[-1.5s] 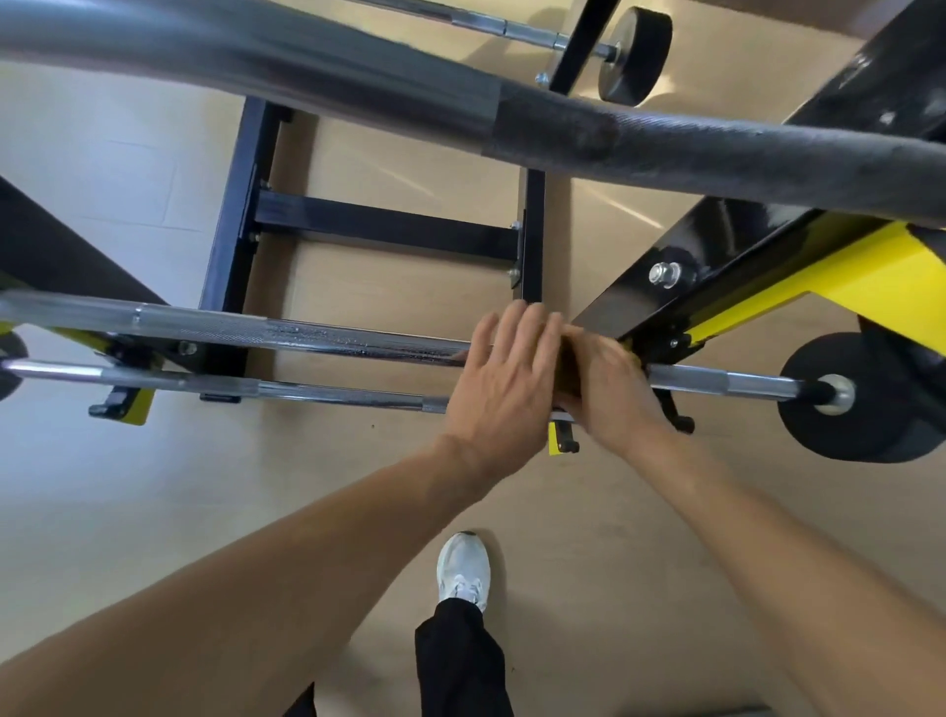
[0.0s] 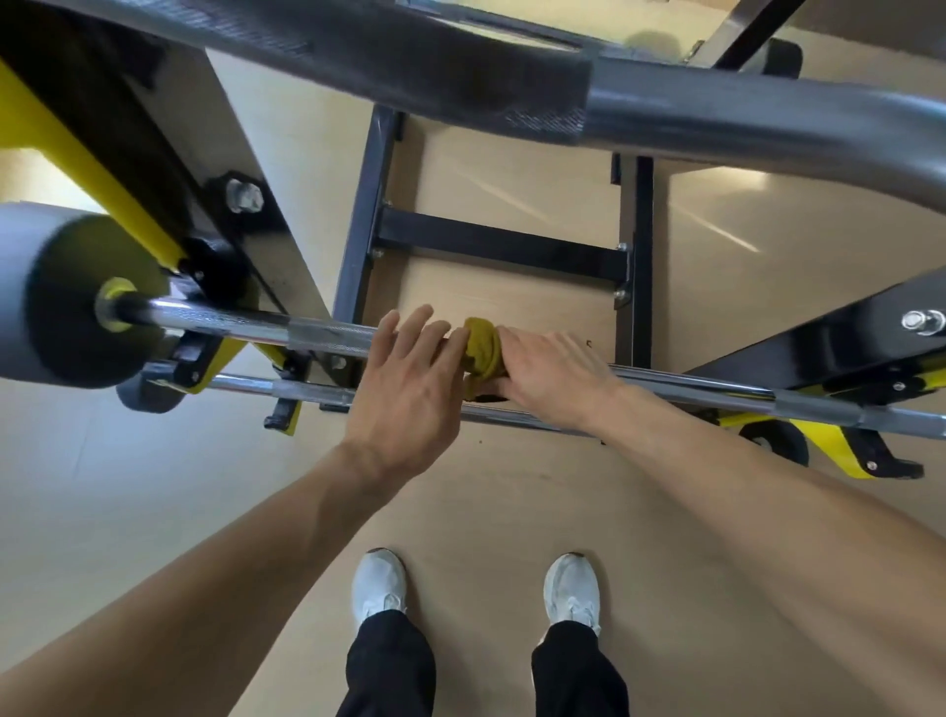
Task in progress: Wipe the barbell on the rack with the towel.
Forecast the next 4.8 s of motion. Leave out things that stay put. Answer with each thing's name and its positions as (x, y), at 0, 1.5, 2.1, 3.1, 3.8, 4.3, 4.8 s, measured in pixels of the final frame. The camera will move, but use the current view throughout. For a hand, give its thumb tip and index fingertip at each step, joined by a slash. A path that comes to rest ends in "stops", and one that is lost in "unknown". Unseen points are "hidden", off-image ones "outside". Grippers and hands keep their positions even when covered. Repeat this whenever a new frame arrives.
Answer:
yellow towel with dark trim: (482, 356) (196, 308) (304, 352) (306, 427) (271, 387) (322, 396) (380, 403)
left hand: (458, 366)/(455, 334) (155, 355)/(155, 313) (298, 415)/(314, 390) (284, 437)/(275, 444) (258, 387)/(256, 373) (328, 403)/(309, 396) (374, 405)/(370, 380)
right hand: (464, 381)/(487, 345) (182, 358)/(152, 332) (290, 395)/(270, 368) (339, 410)/(335, 398) (299, 404)/(297, 388) (366, 401)/(374, 402) (381, 425)/(386, 383)

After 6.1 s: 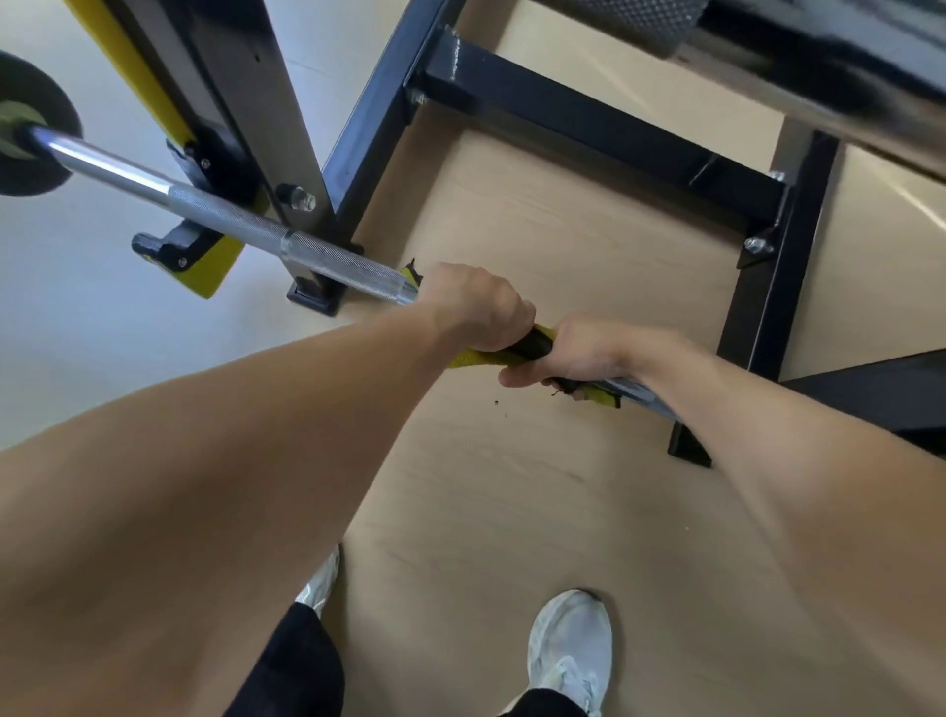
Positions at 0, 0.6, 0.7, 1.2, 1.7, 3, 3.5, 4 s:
yellow towel with dark trim: (517, 349) (617, 370) (623, 378) (478, 328) (650, 392) (882, 472) (797, 496) (755, 440)
left hand: (520, 316)/(503, 321) (606, 415)/(613, 352) (617, 449)/(618, 372) (469, 330)/(462, 324) (602, 403)/(606, 419) (829, 394)/(773, 336) (683, 456)/(709, 389) (683, 462)/(706, 390)
right hand: (498, 383)/(544, 384) (651, 429)/(658, 360) (674, 430)/(667, 369) (478, 354)/(476, 308) (688, 427)/(657, 365) (884, 503)/(915, 523) (738, 479)/(767, 456) (766, 461)/(773, 433)

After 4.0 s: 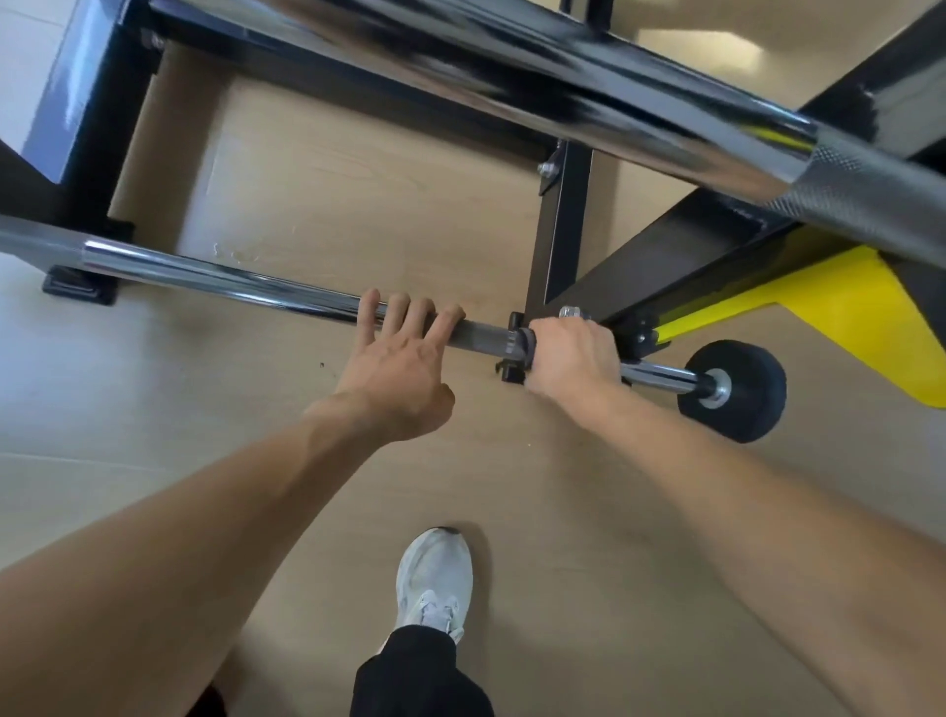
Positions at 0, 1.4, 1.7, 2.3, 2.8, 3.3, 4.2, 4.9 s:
yellow towel with dark trim: (526, 349) (552, 392) (529, 356) (503, 357) (451, 343) (414, 331) (459, 346) (485, 352)
left hand: (446, 381)/(458, 308) (466, 334)/(443, 320) (461, 331)/(440, 317) (437, 327)/(436, 302) (377, 306)/(353, 303) stops
right hand: (537, 366)/(540, 339) (530, 399)/(533, 372) (543, 371)/(541, 335) (503, 387)/(513, 326) (447, 288)/(478, 329) (420, 289)/(429, 319) (474, 361)/(461, 326) (444, 399)/(464, 352)

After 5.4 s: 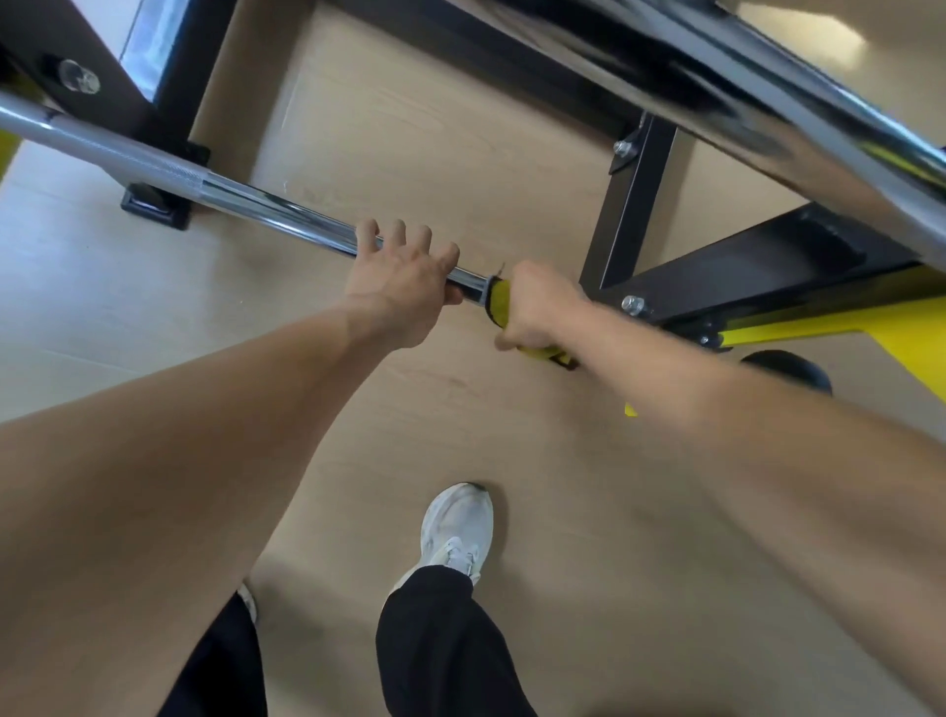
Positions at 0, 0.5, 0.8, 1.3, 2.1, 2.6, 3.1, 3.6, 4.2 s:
yellow towel with dark trim: (517, 315) (523, 303) (393, 361) (52, 211) outside outside outside (32, 160) (143, 194)
left hand: (456, 279)/(439, 261) (448, 302)/(456, 247) (394, 325)/(374, 308) (12, 217)/(8, 219) outside outside outside outside outside
right hand: (501, 343)/(517, 304) (512, 310)/(504, 271) (375, 333)/(374, 312) (92, 82)/(113, 8) outside/(38, 128) outside outside (0, 137)/(71, 135) (96, 184)/(122, 182)

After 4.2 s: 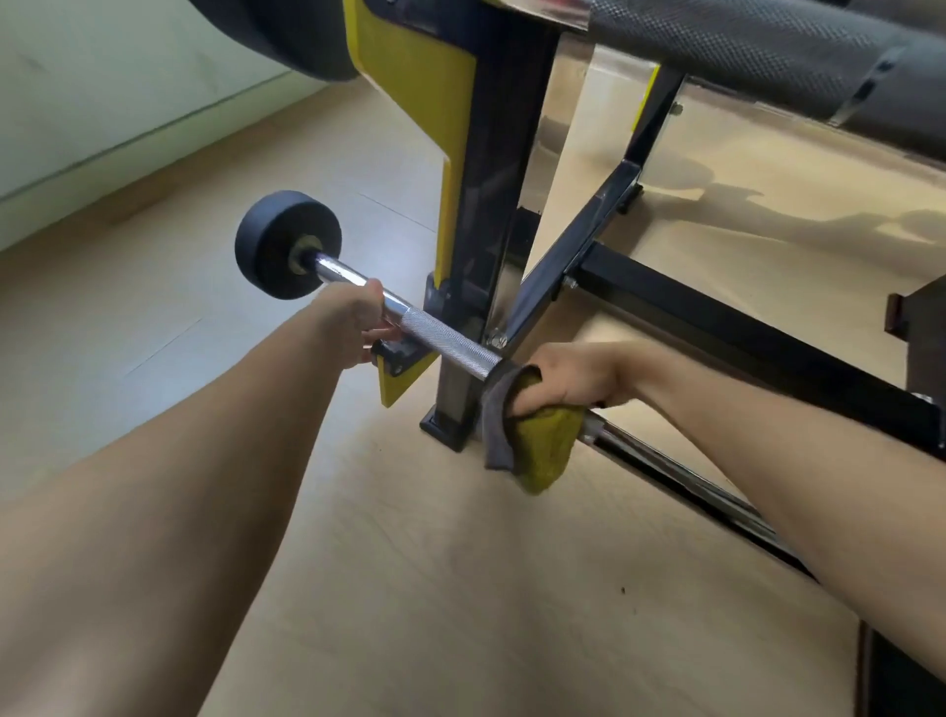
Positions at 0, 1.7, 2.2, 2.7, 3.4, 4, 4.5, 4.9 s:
yellow towel with dark trim: (532, 426) (504, 391) (502, 386) (551, 427) outside (765, 144) (629, 118) outside
right hand: (505, 412)/(514, 413) (488, 418)/(499, 394) (526, 381)/(527, 371) (544, 381)/(532, 414) unknown

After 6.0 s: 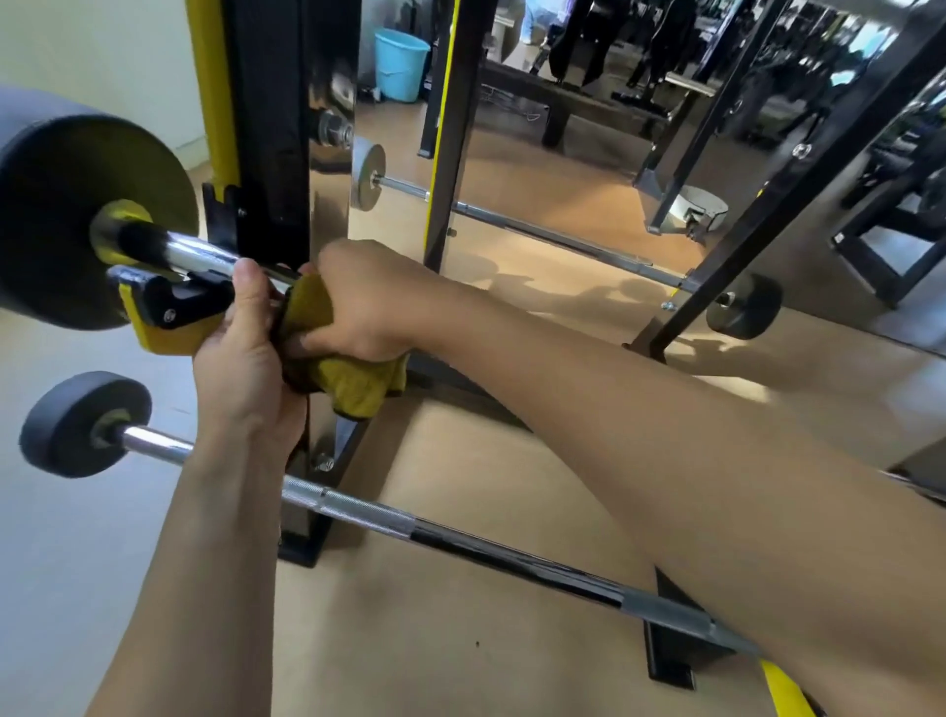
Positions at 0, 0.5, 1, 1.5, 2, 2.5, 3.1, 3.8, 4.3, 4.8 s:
yellow towel with dark trim: (340, 355) (503, 403) (198, 278) (406, 369) (356, 344) (474, 402) (522, 401) outside outside outside
left hand: (253, 263)/(293, 278) (257, 263)/(297, 284) (210, 329)/(247, 287) (295, 315)/(329, 292) (286, 290)/(331, 284) (294, 298)/(345, 291) (393, 316)/(457, 329) outside (890, 454)/(846, 469) (910, 447)/(851, 466)
right hand: (279, 345)/(319, 301) (453, 380)/(482, 372) (243, 269)/(159, 199) (443, 374)/(350, 334) (325, 338)/(363, 309) (400, 374)/(439, 341) (510, 386)/(516, 332) (941, 556)/(942, 498) outside outside

